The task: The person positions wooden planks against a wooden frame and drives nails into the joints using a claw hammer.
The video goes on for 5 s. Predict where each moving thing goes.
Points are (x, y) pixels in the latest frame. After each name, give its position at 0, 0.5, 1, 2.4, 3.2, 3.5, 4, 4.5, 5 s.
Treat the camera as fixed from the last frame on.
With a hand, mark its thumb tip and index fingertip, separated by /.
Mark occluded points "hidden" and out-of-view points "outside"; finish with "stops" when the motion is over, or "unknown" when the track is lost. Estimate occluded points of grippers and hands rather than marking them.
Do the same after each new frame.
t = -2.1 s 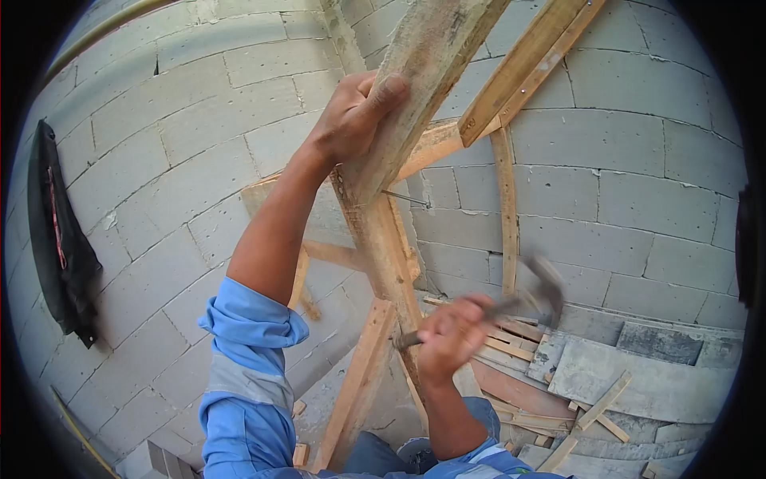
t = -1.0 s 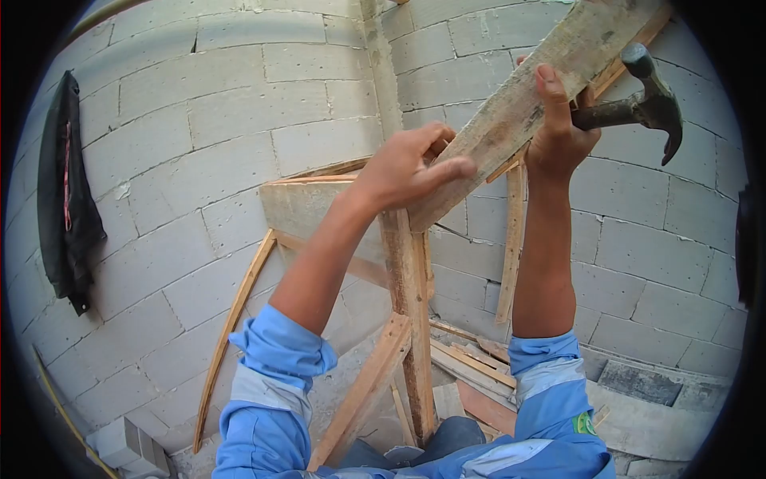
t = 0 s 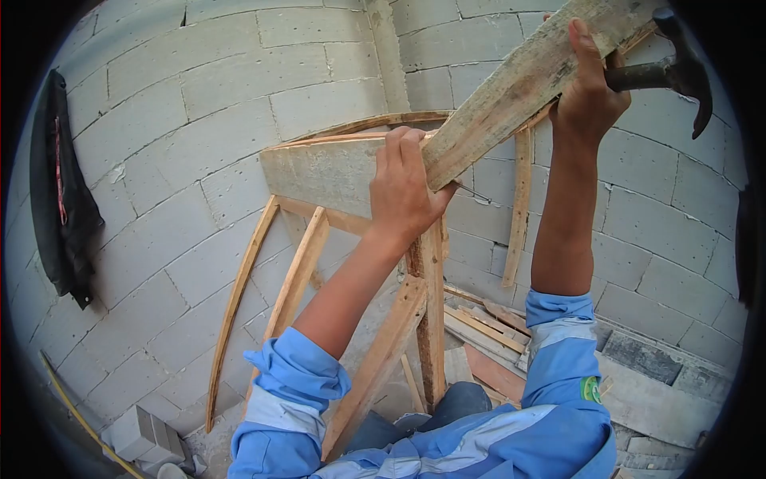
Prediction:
claw hammer: (656, 75) (656, 58) (652, 46) hidden hidden hidden hidden (649, 207) (545, 330)
long weathered wooden plank: (527, 84) (514, 87) (516, 84) (542, 63) (531, 77) (518, 81) (538, 66) (560, 41) outside
left hand: (453, 184)/(425, 134) (457, 184)/(428, 134) (452, 182)/(428, 136) (452, 178)/(424, 133) (453, 176)/(411, 136) (455, 177)/(412, 140) (451, 177)/(411, 139) (448, 177)/(415, 140) (444, 184)/(410, 149)

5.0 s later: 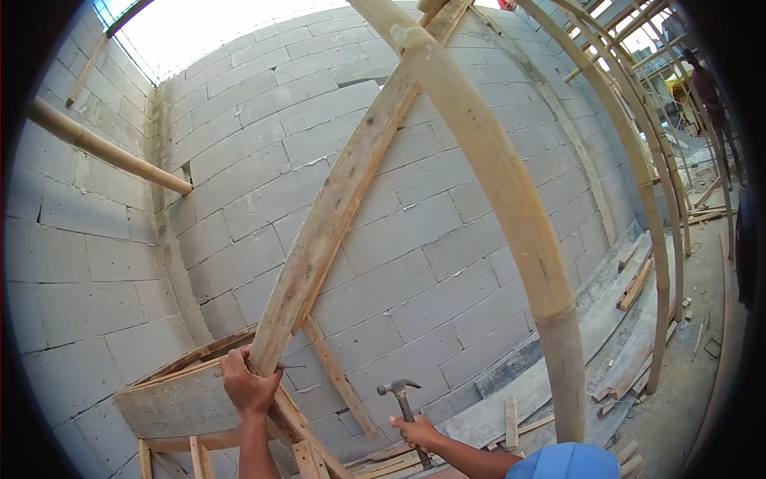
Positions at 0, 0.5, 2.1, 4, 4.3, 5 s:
claw hammer: (406, 411) (424, 426) hidden hidden (419, 80) (434, 130)
long weathered wooden plank: (335, 198) (345, 183) hidden hidden (415, 84) (361, 196)
right hand: (389, 417)/(395, 426) (409, 438)/(421, 445) unknown

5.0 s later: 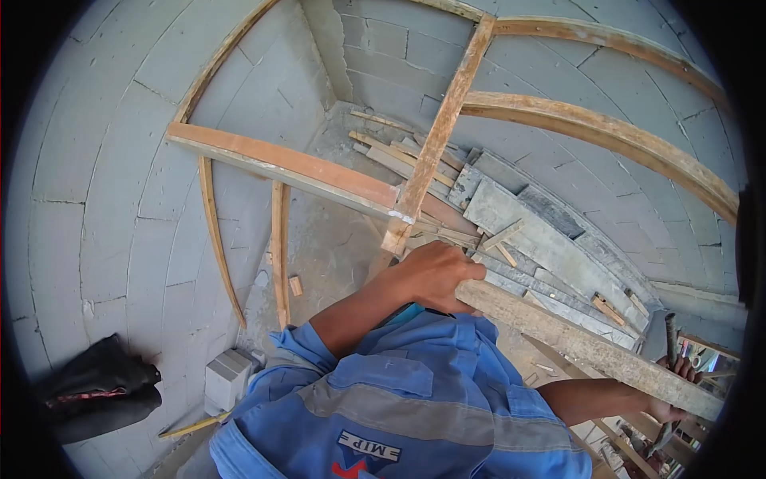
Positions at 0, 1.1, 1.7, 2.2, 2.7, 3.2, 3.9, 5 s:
claw hammer: (671, 365) (659, 396) (660, 400) (661, 400) (664, 397) (663, 397) (662, 393) (539, 322)
long weathered wooden plank: (592, 350) (576, 330) (578, 328) (575, 328) (575, 323) (572, 322) (573, 319) (553, 305)
left hand: (468, 311)/(471, 281) (415, 261)/(386, 222) (410, 264)/(426, 252) (406, 259)/(418, 244) (402, 258)/(419, 237) (395, 257)/(420, 237) (394, 257)/(415, 240) (389, 253)/(414, 237)
right hand: (685, 415)/(699, 366) (680, 400)/(687, 364) (679, 399)/(686, 364) (683, 397)/(689, 362) (681, 397)/(688, 361) (682, 396)/(688, 359) (680, 396)/(685, 360) (517, 306)/(502, 254)

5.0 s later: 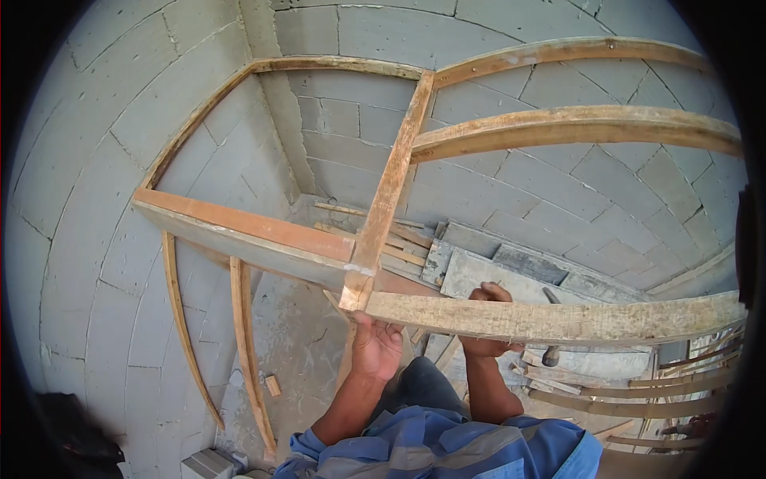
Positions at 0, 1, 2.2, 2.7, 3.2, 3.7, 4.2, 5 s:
claw hammer: (552, 350) (482, 342) (485, 331) (452, 287) (419, 314) (440, 339) (458, 344) (475, 354)
long weathered wooden plank: (563, 323) (469, 332) (502, 314) (483, 300) (460, 302) (455, 305) (452, 304) (451, 297)
left hand: (352, 315)/(381, 296) (387, 348)/(365, 336) (446, 328)/(418, 289) (448, 324)/(409, 298) (444, 328)/(413, 294) (445, 334)/(412, 295) (442, 334)/(408, 294) (439, 331)/(407, 286)
right hand: (519, 340)/(485, 288) (458, 341)/(444, 321) (459, 343)/(443, 319) (434, 289)/(428, 289) (413, 327)/(411, 304) (436, 351)/(414, 331) (452, 351)/(435, 335) (469, 353)/(452, 343)

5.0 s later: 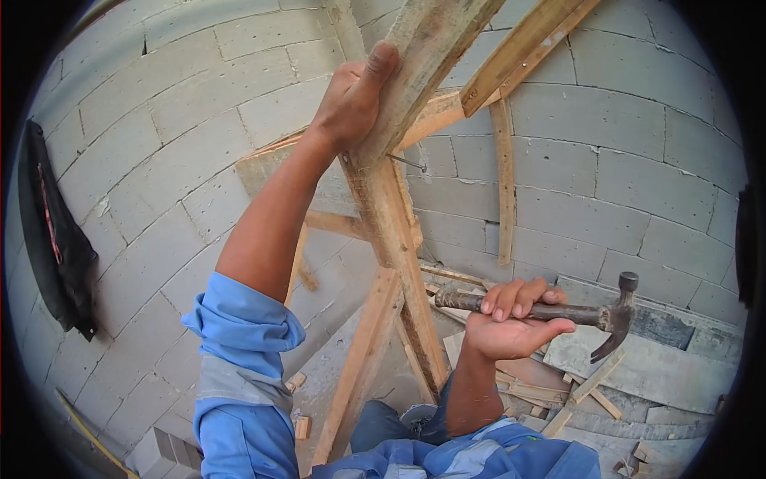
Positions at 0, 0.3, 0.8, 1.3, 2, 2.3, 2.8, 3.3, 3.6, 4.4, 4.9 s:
claw hammer: (569, 314) (534, 288) (548, 302) (547, 300) (503, 259) (472, 225) (480, 239) (483, 287) (483, 270) (424, 212) (437, 222)
long weathered wooden plank: (425, 54) (426, 51) (426, 51) (428, 51) (430, 46) (432, 39) outside (455, 12) (436, 31) (431, 41) (429, 43)
left hand: (387, 46)/(399, 94) (385, 46)/(398, 94) (385, 47)/(397, 93) (388, 47)/(398, 95) (389, 52)/(398, 98) (389, 53)/(408, 92) (432, 57)/(424, 39) (451, 92)/(416, 45) (445, 91)/(425, 63) (447, 97)/(430, 76) (447, 91)/(428, 68)
right hand: (556, 313)/(521, 284) (531, 304)/(493, 282) (537, 300)/(497, 282) (526, 294)/(487, 276) (506, 281)/(468, 269) (477, 245)/(443, 253) (482, 254)/(460, 263) (478, 306)/(453, 301) (472, 306)/(460, 295) (438, 280)/(414, 276) (436, 286)/(420, 276)

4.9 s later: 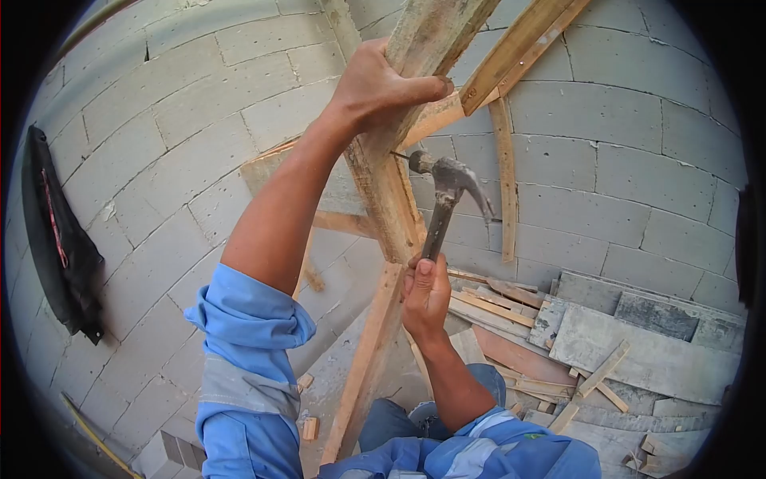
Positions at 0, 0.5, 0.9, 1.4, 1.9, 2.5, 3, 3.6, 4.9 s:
claw hammer: (440, 216) (441, 215) (540, 280) (439, 214) (435, 229) (572, 343) (530, 270) (484, 233) (518, 289)
long weathered wooden plank: (429, 46) (433, 37) (432, 41) (433, 35) (443, 26) (438, 34) (436, 37) (442, 27) (432, 41)
left hand: (446, 90)/(428, 69) (445, 93)/(430, 72) (445, 95)/(427, 75) (453, 93)/(427, 68) (397, 23)/(422, 38) (399, 27)/(424, 46) (391, 24)/(419, 49) stops
right hand: (442, 277)/(426, 269) (444, 271)/(432, 264) (487, 293)/(468, 271) (454, 283)/(439, 273) (434, 277)/(419, 278) (538, 343)/(510, 305) (451, 290)/(448, 271) (464, 276)/(433, 276) (479, 290)/(454, 291)

